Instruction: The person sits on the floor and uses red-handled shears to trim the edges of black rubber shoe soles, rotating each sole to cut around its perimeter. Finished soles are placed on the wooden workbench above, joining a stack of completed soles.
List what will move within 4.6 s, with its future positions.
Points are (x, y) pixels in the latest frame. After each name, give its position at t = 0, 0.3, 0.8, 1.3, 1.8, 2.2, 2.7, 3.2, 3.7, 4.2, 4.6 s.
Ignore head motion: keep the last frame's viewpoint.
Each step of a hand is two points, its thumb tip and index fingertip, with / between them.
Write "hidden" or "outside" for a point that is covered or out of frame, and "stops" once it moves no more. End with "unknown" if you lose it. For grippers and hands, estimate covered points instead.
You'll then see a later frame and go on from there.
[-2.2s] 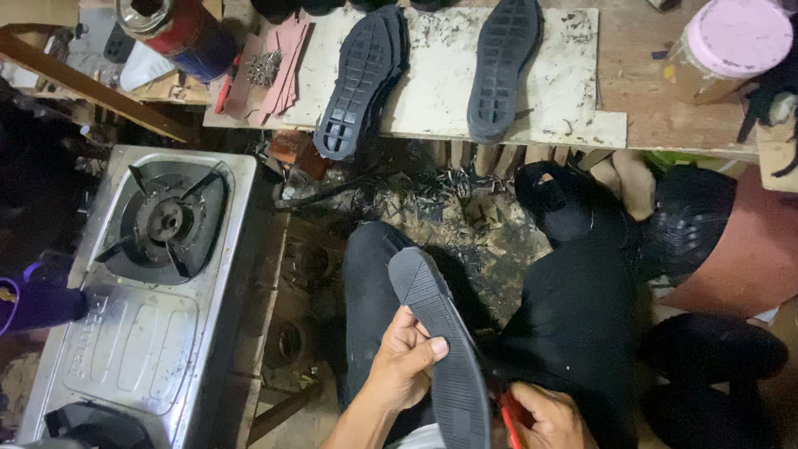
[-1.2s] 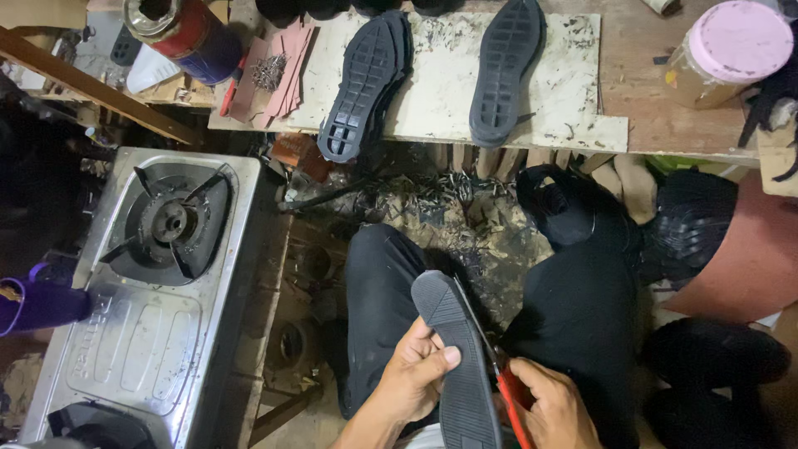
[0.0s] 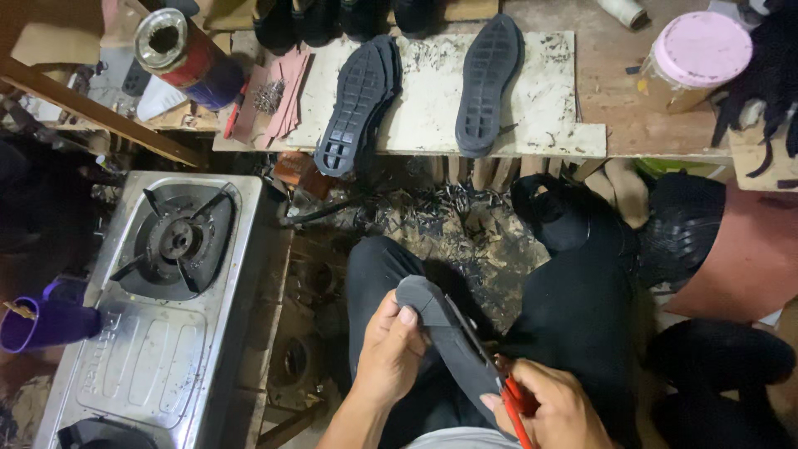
red-handled shears: (501, 374) (502, 363) (514, 379) (516, 387) (536, 389) (531, 398) (534, 362) (506, 349) (516, 358) (545, 351) (534, 361)
black rubber shoe sole: (454, 343) (442, 334) (432, 345) (436, 359) (437, 363) (437, 370) (388, 339) (424, 384) (408, 400) (418, 341) (416, 127)
left hand: (409, 311)/(423, 296) (416, 327)/(429, 305) (414, 354)/(429, 327) (423, 368)/(438, 345) (427, 374)/(438, 346) (428, 382)/(430, 353) (373, 352)/(398, 266) (389, 313)/(456, 334) (403, 332)/(453, 354) (420, 335)/(423, 268) (447, 151)/(389, 119)
right hand: (486, 403)/(495, 363) (483, 412)/(508, 350) (511, 440)/(525, 366) (522, 442)/(530, 382) (548, 447)/(560, 406) (550, 448)/(557, 404) (535, 410)/(543, 355) (511, 390)/(529, 339) (528, 400)/(536, 342) (541, 393)/(558, 345) (532, 390)/(549, 366)

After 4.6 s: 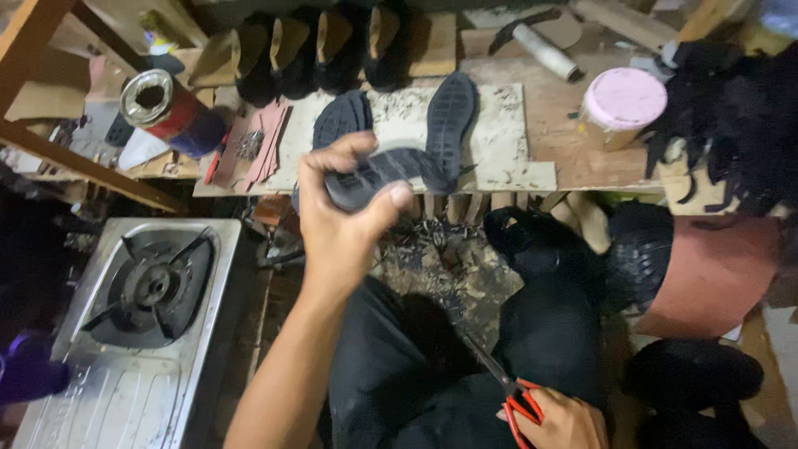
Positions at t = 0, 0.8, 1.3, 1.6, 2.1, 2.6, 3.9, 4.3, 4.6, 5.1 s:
red-handled shears: (509, 388) (509, 364) (509, 359) (508, 358) (515, 384) (493, 403) (485, 412) (479, 417) (474, 416) (477, 424)
black rubber shoe sole: (380, 172) (452, 122) (450, 132) stops
black rubber shoe sole: (339, 122) (339, 122) (339, 121) (326, 142) (389, 288) (386, 310) (383, 318) (384, 326) (382, 329) (375, 336)
left hand: (400, 195)/(350, 169) (476, 165)/(443, 140) (340, 173)/(317, 149) (312, 204)/(324, 190) (407, 324)/(399, 291) (398, 343)/(384, 310) (395, 348)/(396, 325) (405, 360)/(406, 335) (391, 352)/(400, 336) (402, 354)/(406, 329)
right hand: (509, 417)/(523, 391) (501, 395)/(506, 370) (497, 388)/(491, 371) (503, 380)/(510, 370) (507, 411)/(519, 399) (495, 435)/(502, 402) (478, 447)/(487, 419) outside/(497, 436) (480, 435)/(481, 424) outside/(467, 425)

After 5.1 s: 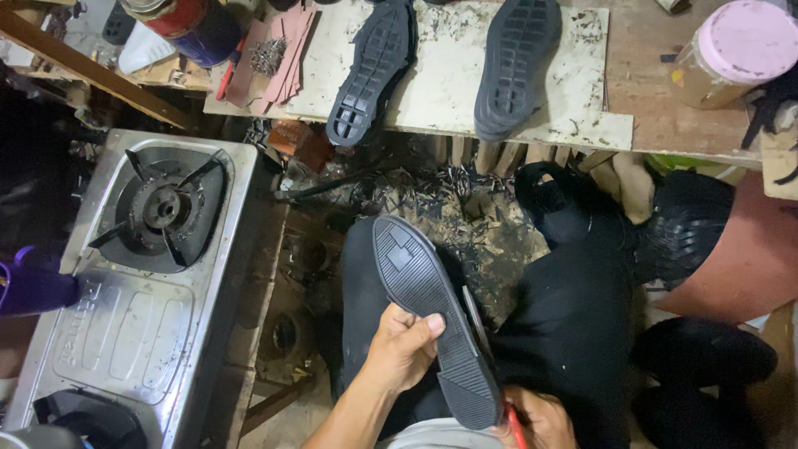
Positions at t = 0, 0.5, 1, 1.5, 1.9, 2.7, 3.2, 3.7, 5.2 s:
red-handled shears: (501, 393) (504, 393) (499, 384) (498, 391) (502, 370) (499, 349) (507, 356) (513, 357) (538, 368)
black rubber shoe sole: (434, 316) (433, 317) (418, 302) (414, 303) (422, 308) (448, 319) (445, 307) (446, 304) (462, 347)
left hand: (439, 321)/(444, 294) (442, 319)/(446, 294) (427, 304)/(428, 282) (422, 310)/(425, 290) (398, 294)/(399, 266) (441, 317)/(439, 286) (429, 303)/(439, 277) (424, 298)/(436, 276) (453, 342)/(466, 328)
right hand: (486, 418)/(489, 391) (502, 411)/(495, 401) (503, 413)/(494, 397) (496, 426)/(492, 406) (492, 407)/(505, 398) (486, 394)/(506, 334) (496, 396)/(511, 358) (501, 391)/(522, 369) (535, 422)/(548, 358)

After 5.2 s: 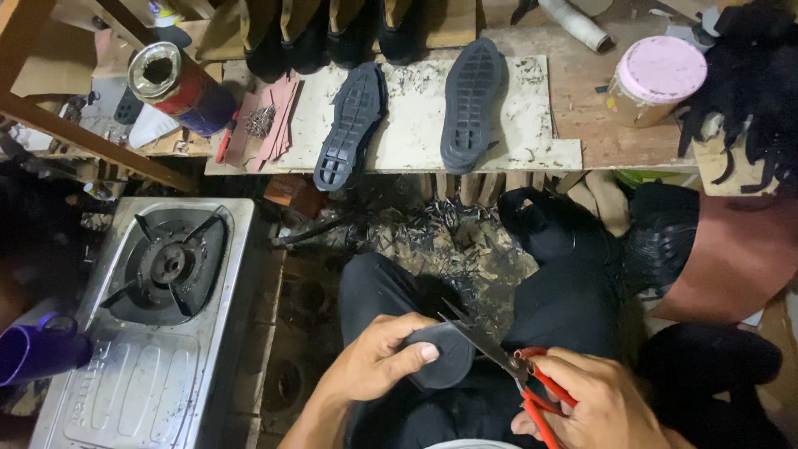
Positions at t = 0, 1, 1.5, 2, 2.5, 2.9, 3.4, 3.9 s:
red-handled shears: (517, 369) (536, 399) (533, 404) (528, 404) (529, 403) (531, 407) (525, 405) (519, 373)
black rubber shoe sole: (443, 354) (432, 374) (436, 376) (435, 379) (435, 378) (435, 381) (435, 384) (448, 378)
left hand: (433, 349)/(446, 338) (423, 380)/(427, 365) (426, 382)/(430, 368) (426, 384)/(429, 371) (425, 384)/(427, 368) (425, 390)/(425, 377) (426, 393)/(424, 376) (439, 390)/(435, 371)
right hand: (520, 421)/(525, 359) (556, 447)/(559, 406) (554, 447)/(544, 396) outside/(535, 406) outside/(545, 411) outside/(551, 414) outside/(560, 427) (532, 434)/(541, 408)

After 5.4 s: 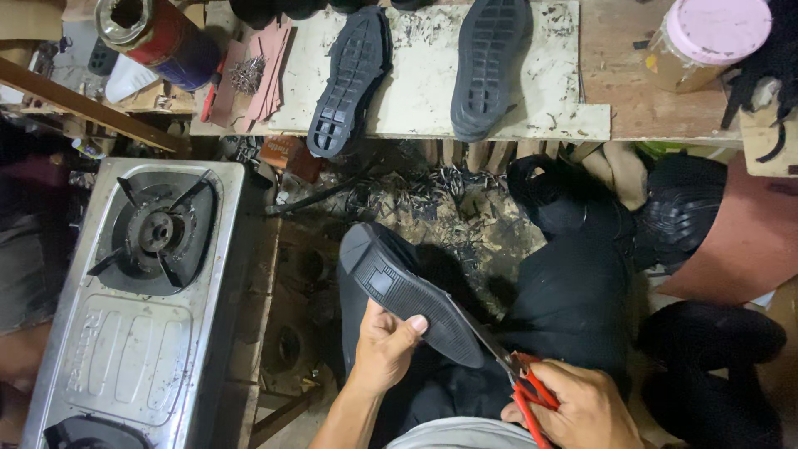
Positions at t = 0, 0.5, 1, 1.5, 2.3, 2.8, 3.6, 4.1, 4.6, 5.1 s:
red-handled shears: (511, 368) (504, 369) (498, 366) (496, 370) (493, 356) (485, 359) (517, 368) (522, 387) (531, 392) (541, 380)
black rubber shoe sole: (414, 301) (420, 309) (415, 306) (409, 313) (416, 325) (434, 340) (428, 339) (426, 362) (430, 377) (417, 363)
left hand: (421, 321)/(410, 280) (432, 335)/(424, 294) (415, 319)/(413, 292) (422, 335)/(418, 297) (381, 303)/(385, 276) (418, 337)/(422, 316) (419, 346)/(424, 325) (428, 380)/(432, 358) (436, 403)/(437, 373) (421, 389)/(425, 354)
right hand: (507, 410)/(511, 349) (497, 415)/(507, 352) (496, 410)/(511, 376) (492, 413)/(496, 356) (485, 395)/(494, 356) (479, 416)/(490, 340) (516, 427)/(526, 350) (533, 439)/(542, 393) (549, 446)/(557, 392) (557, 440)/(565, 393)

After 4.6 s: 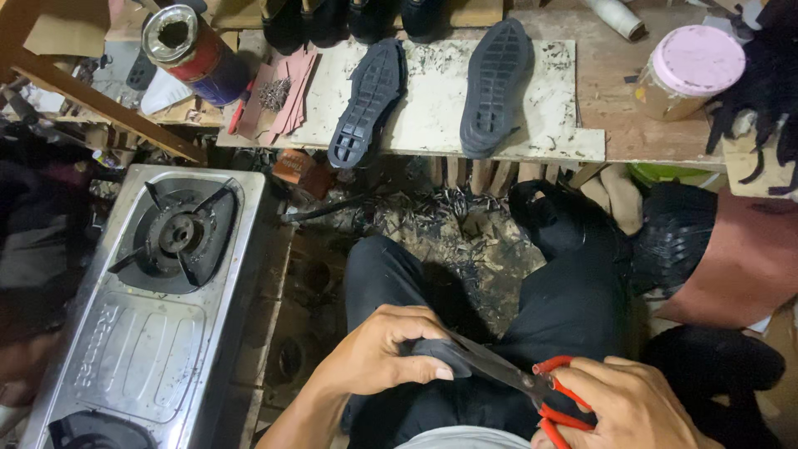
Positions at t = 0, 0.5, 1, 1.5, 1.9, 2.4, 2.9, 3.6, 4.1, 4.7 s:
red-handled shears: (534, 387) (543, 373) (509, 352) (488, 357) (508, 378) (512, 375) (512, 368) (522, 364) (521, 359) (521, 357)
black rubber shoe sole: (441, 355) (429, 344) (341, 284) (408, 292) (387, 286) (399, 286) (415, 221) (525, 72) (522, 66) (504, 71)
left hand: (447, 378)/(448, 353) (433, 367)/(437, 336) (406, 298)/(403, 285) (421, 320)/(423, 301) (425, 336)/(422, 304) (425, 330)/(421, 292) (401, 268)/(401, 220) (528, 122)/(516, 92) (526, 101)/(523, 84) (506, 118)/(502, 99)
right hand: (551, 437)/(558, 387) (559, 430)/(566, 385) (503, 400)/(512, 344) (483, 391)/(499, 342) (511, 419)/(521, 387) (512, 413)/(523, 379) (510, 399)/(527, 364) (519, 386)/(534, 358) (520, 383)/(535, 355) (517, 370)/(526, 345)

